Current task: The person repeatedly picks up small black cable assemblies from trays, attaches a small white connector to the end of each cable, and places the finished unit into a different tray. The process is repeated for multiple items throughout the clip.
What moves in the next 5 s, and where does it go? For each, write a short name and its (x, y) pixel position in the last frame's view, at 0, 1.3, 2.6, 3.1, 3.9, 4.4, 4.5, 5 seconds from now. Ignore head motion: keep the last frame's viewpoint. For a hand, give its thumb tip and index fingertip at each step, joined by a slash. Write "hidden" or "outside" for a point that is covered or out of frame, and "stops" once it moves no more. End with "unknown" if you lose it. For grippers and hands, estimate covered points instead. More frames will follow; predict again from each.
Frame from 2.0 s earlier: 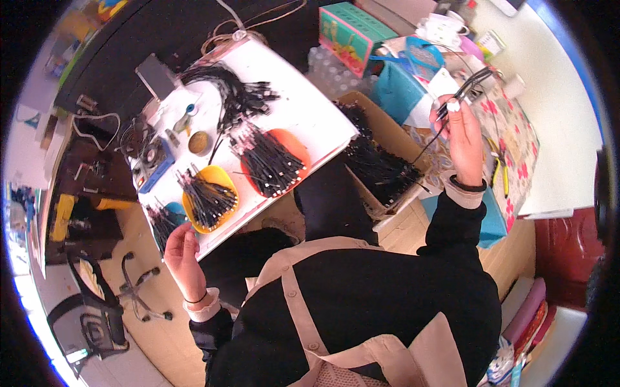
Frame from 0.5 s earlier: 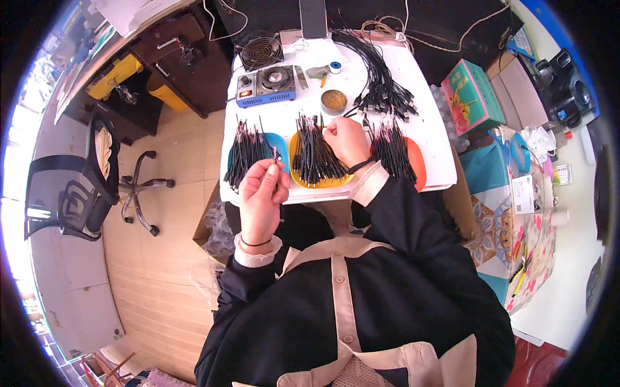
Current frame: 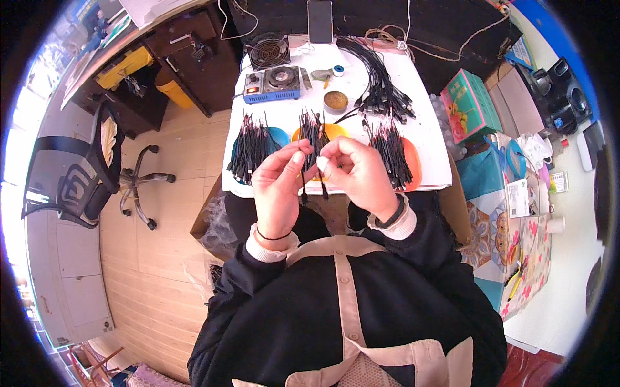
short black cable: (302, 174) (327, 180) (337, 182) (335, 188) (353, 191) (360, 183) (363, 186) (354, 185)
short black cable: (321, 176) (330, 178) (338, 182) (336, 188) (354, 191) (361, 183) (364, 186) (355, 185)
short black cable: hidden hidden hidden hidden (358, 193) (363, 182) (366, 185) (356, 185)
left hand: (299, 157)/(303, 148) (323, 178)/(330, 176) (336, 181)/(343, 180) (335, 173)/(343, 174) (353, 171)/(359, 165) (357, 179)/(365, 180) (360, 183)/(369, 186) (355, 183)/(359, 186)
right hand: (321, 163)/(324, 158) (340, 167)/(333, 164) (368, 156)/(376, 157) (373, 157)/(382, 156) (359, 183)/(366, 180) (370, 169)/(364, 168) (374, 171)/(366, 168) (391, 116)/(388, 119)

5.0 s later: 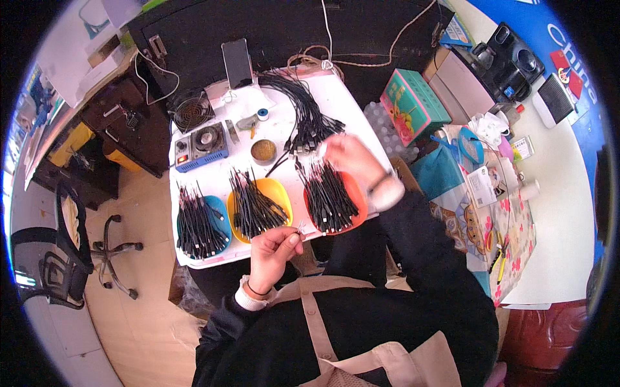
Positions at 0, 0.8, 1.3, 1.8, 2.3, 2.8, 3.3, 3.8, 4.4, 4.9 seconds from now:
short black cable: (296, 238) (292, 215) (274, 217) (288, 263) (295, 237) (299, 239) (308, 251) (307, 250) stops
short black cable: (297, 238) (293, 217) (277, 219) (288, 265) (296, 237) (300, 239) hidden hidden hidden hidden
short black cable: (298, 238) (295, 218) (279, 221) (289, 265) (297, 237) (301, 239) hidden hidden hidden hidden
long black USB cable: hidden (344, 158) (292, 273) (296, 242) (297, 239) (301, 241) hidden hidden hidden hidden
left hand: (297, 236)/(302, 237) (288, 188)/(297, 186) (268, 195)/(278, 201) (287, 249)/(296, 248) (288, 234)/(298, 229) (294, 239)/(304, 232) (306, 255)/(316, 253) (303, 255)/(313, 249) (303, 250)/(312, 243) (301, 255)/(309, 252)
right hand: (322, 152)/(320, 155) (337, 137)/(337, 135) (316, 262)/(313, 251) (306, 217)/(300, 211) (312, 228)/(309, 220) (315, 234)/(309, 229) (321, 244)/(307, 236) (314, 241)/(306, 236) (307, 239)/(298, 226) (301, 245)/(311, 240)

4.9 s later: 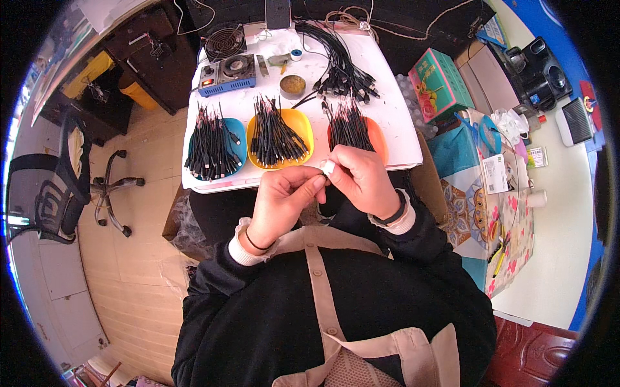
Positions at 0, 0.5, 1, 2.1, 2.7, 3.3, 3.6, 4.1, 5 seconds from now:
short black cable: (324, 176) (329, 190) (331, 182) (323, 193) (319, 202) (312, 206) (318, 209) (313, 202) (304, 200)
left hand: (321, 180)/(329, 180) (321, 195)/(328, 198) (323, 194)/(328, 183) (320, 203)/(321, 193) (314, 206)/(321, 201) (302, 209)/(311, 204) (313, 212)/(318, 208) (307, 204)/(314, 203) (314, 225)/(319, 210)
right hand: (324, 168)/(334, 167) (349, 195)/(341, 175) (341, 184)/(339, 183) (333, 193)/(337, 184) (335, 203)/(332, 197) (330, 209)/(324, 195) (334, 211)/(333, 200) (333, 207)/(331, 189) (334, 200)/(334, 204)

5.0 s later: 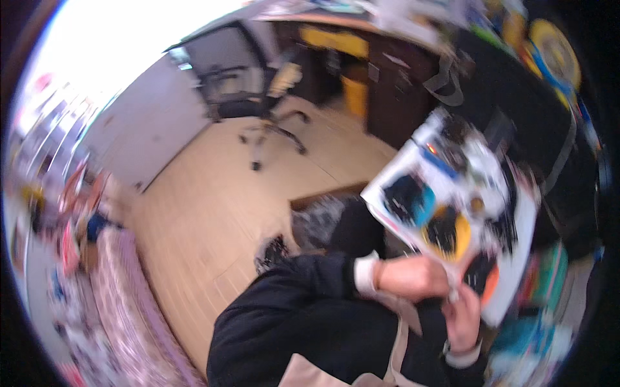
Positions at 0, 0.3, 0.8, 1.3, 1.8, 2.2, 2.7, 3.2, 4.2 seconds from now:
short black cable: (444, 277) (443, 275) (445, 278) (448, 267) (460, 246) hidden hidden hidden hidden
left hand: (433, 296)/(442, 291) (438, 272)/(444, 274) (446, 270)/(450, 280) (443, 267)/(450, 268) (457, 243)/(462, 244) (474, 197)/(474, 197) (464, 194)/(463, 193) (464, 192)/(463, 192) (442, 149)/(440, 147)
right hand: (452, 293)/(449, 296) (455, 286)/(459, 279) (458, 279)/(463, 273) (451, 277)/(459, 269) (459, 267)/(473, 254) (459, 278)/(465, 263) (462, 282)/(465, 272) (459, 281)/(463, 271) (450, 280)/(451, 272)

